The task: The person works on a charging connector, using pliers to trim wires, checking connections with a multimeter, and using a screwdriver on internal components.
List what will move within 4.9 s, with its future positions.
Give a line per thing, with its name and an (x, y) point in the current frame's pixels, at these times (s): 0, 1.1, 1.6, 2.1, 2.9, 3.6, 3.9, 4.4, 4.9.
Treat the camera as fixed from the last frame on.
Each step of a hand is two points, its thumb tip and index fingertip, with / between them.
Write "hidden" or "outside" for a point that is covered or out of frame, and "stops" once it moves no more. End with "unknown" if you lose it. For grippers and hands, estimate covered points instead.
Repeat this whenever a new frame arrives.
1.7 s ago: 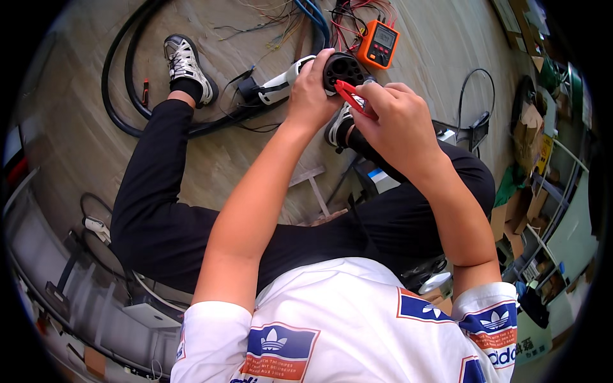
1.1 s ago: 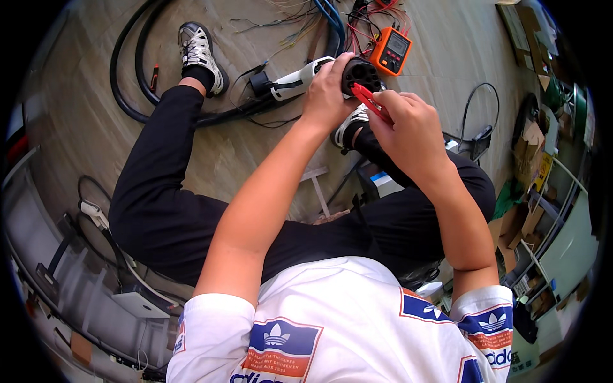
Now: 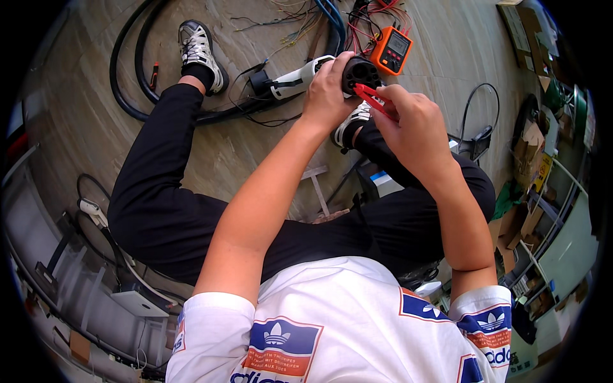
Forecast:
white and black charging connector: (321, 75) (322, 75) (321, 75) (329, 75) (343, 67) (333, 68) (336, 65) (334, 72) (326, 74)
red alligator test clip: (374, 101) (371, 103) (371, 103) (408, 64) (372, 71) (361, 74) (393, 58) (390, 90) (376, 90)
left hand: (365, 94)/(352, 54) (364, 90)/(350, 55) (364, 88)/(348, 55) (364, 100)/(345, 51) (335, 71)/(339, 50) (324, 72)/(328, 49) (334, 76)/(331, 44) (360, 90)/(347, 44) (365, 92)/(351, 48)
right hand: (375, 113)/(381, 95) (371, 114)/(381, 109) (368, 115)/(381, 102) (405, 81)/(417, 61) (366, 63)/(371, 78) (353, 51)/(356, 70) (387, 72)/(400, 51) (395, 103)/(397, 79) (381, 105)/(389, 89)

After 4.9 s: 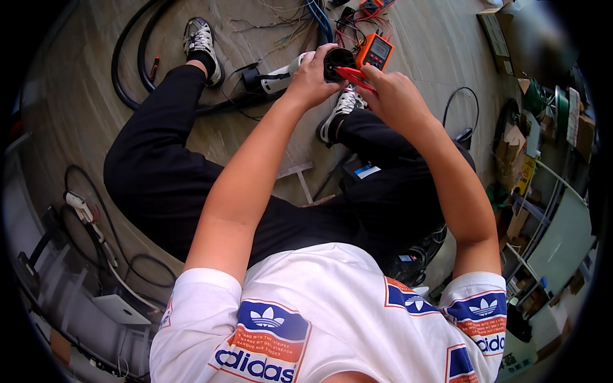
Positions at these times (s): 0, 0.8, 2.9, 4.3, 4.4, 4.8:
white and black charging connector: (311, 69) (308, 70) (283, 132) (287, 124) (289, 122) (286, 113)
red alligator test clip: (355, 78) (351, 79) hidden (367, 122) stops
left hand: (345, 85)/(334, 46) (345, 87)/(334, 47) (316, 185)/(313, 179) (323, 168)/(321, 168) (324, 168)/(322, 170) (320, 156)/(317, 162)
right hand: (360, 90)/(367, 76) (350, 88)/(361, 76) (376, 151)/(379, 151) (375, 52)/(375, 54) (364, 31)/(364, 33) (300, 23)/(302, 23)

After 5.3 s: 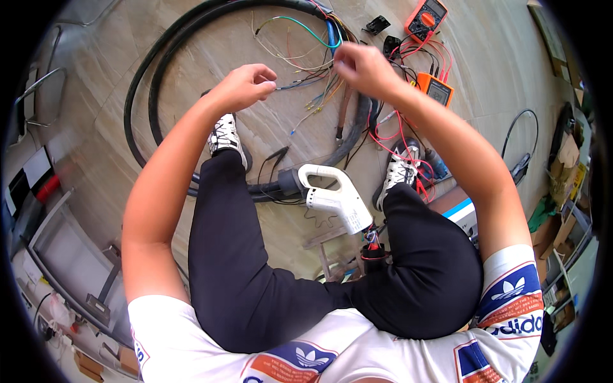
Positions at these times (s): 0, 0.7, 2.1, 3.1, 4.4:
green-yellow ground wire with ring terminal: (299, 23) (299, 23) (285, 12) (311, 53) (275, 10)
left hand: (273, 87)/(273, 79) (284, 86)/(297, 60) (245, 2)/outside (315, 62)/(312, 77) (239, 5)/outside
right hand: (338, 68)/(338, 63) (364, 45)/(365, 42) (305, 25)/(303, 32) (315, 74)/(311, 47) (411, 199)/(422, 184)

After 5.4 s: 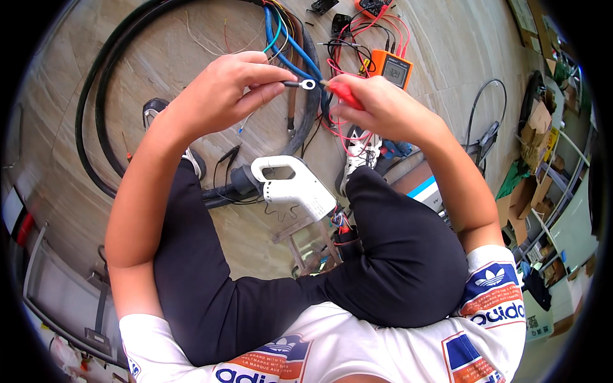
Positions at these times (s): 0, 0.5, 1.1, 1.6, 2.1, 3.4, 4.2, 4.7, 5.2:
white and black charging connector: (301, 190) (301, 190) (301, 190) (301, 190) (292, 190) (303, 182) (305, 162) (308, 160) (307, 157)
red alligator test clip: (343, 94) (333, 109) (336, 109) (366, 106) hidden (357, 22) stops
black alligator test clip: (232, 154) (232, 154) (232, 154) (232, 154) (230, 156) (259, 269) (315, 298) (334, 297) (340, 296)
green-yellow ground wire with ring terminal: (263, 62) (256, 68) (255, 84) (284, 83) outside stops
left hand: (277, 87)/(290, 77) (269, 98)/(281, 88) (262, 85)/(267, 62) (225, 157)/(218, 147) (225, 164)/(216, 153) (250, 241)/(249, 220) (296, 249)/(282, 233) (303, 243)/(291, 242) (310, 240)/(297, 238)
right hand: (338, 110)/(336, 94) (327, 131)/(325, 132) (330, 124)/(326, 111) (357, 111)/(353, 94) (332, 226)/(313, 213) (351, 214)/(311, 185) (335, 200)/(316, 161) (333, 199)/(314, 162) (333, 196)/(313, 159)

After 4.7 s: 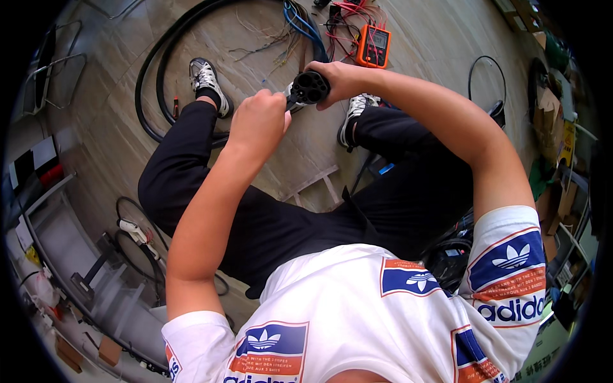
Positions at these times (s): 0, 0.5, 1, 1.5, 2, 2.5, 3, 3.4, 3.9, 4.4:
black alligator test clip: (291, 100) (295, 98) (299, 93) (307, 84) (312, 84) (310, 83) (309, 80) (312, 76) stops
left hand: (286, 114)/(274, 109) (291, 110)/(280, 105) (300, 107)/(286, 86) (310, 105)/(307, 66) (304, 109)/(304, 72) (303, 111)/(303, 74) stops
right hand: (323, 107)/(306, 76) (322, 105)/(305, 74) (320, 105)/(305, 73) (322, 107)/(305, 73) (396, 43)/(394, 40) (374, 83)/(363, 62) (372, 65)/(379, 64) (369, 66)/(374, 67) (355, 67)/(386, 57) (355, 73)/(386, 57)

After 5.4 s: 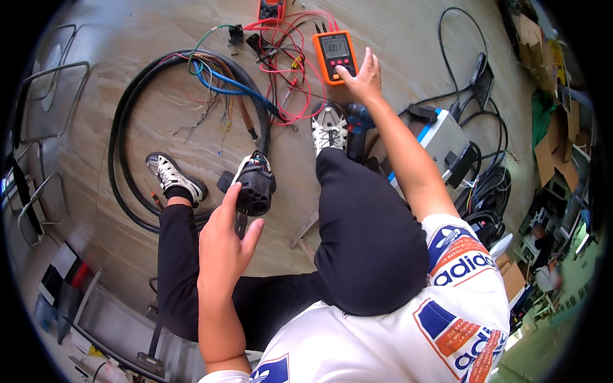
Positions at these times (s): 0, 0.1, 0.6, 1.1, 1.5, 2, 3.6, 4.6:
white and black charging connector: (255, 184) (251, 190) (250, 194) (253, 191) (249, 188) (243, 190) (251, 167) (237, 166)
black alligator test clip: (241, 223) (240, 224) (245, 219) (249, 215) (243, 215) (292, 214) hidden hidden
green-yellow ground wire with ring terminal: (206, 34) (206, 34) (206, 34) (206, 34) (206, 34) (206, 34) (211, 47) (177, 68)
small black plastic part: (236, 34) (236, 34) (236, 34) (236, 34) (236, 34) (236, 34) hidden (223, 27)
left hand: (257, 222)/(237, 185) (258, 220)/(237, 183) (260, 210)/(237, 177) (263, 222)/(237, 202) (238, 230)/(231, 224) (284, 221)/(285, 214) (264, 34)/(260, 26) (232, 60)/(235, 52)
right hand: (338, 70)/(368, 47) (339, 67)/(358, 47) (278, 208)/(228, 165) (277, 194)/(246, 166) (270, 185)/(243, 166) (269, 183)/(245, 164) (266, 231)/(254, 198) (262, 230)/(245, 185)

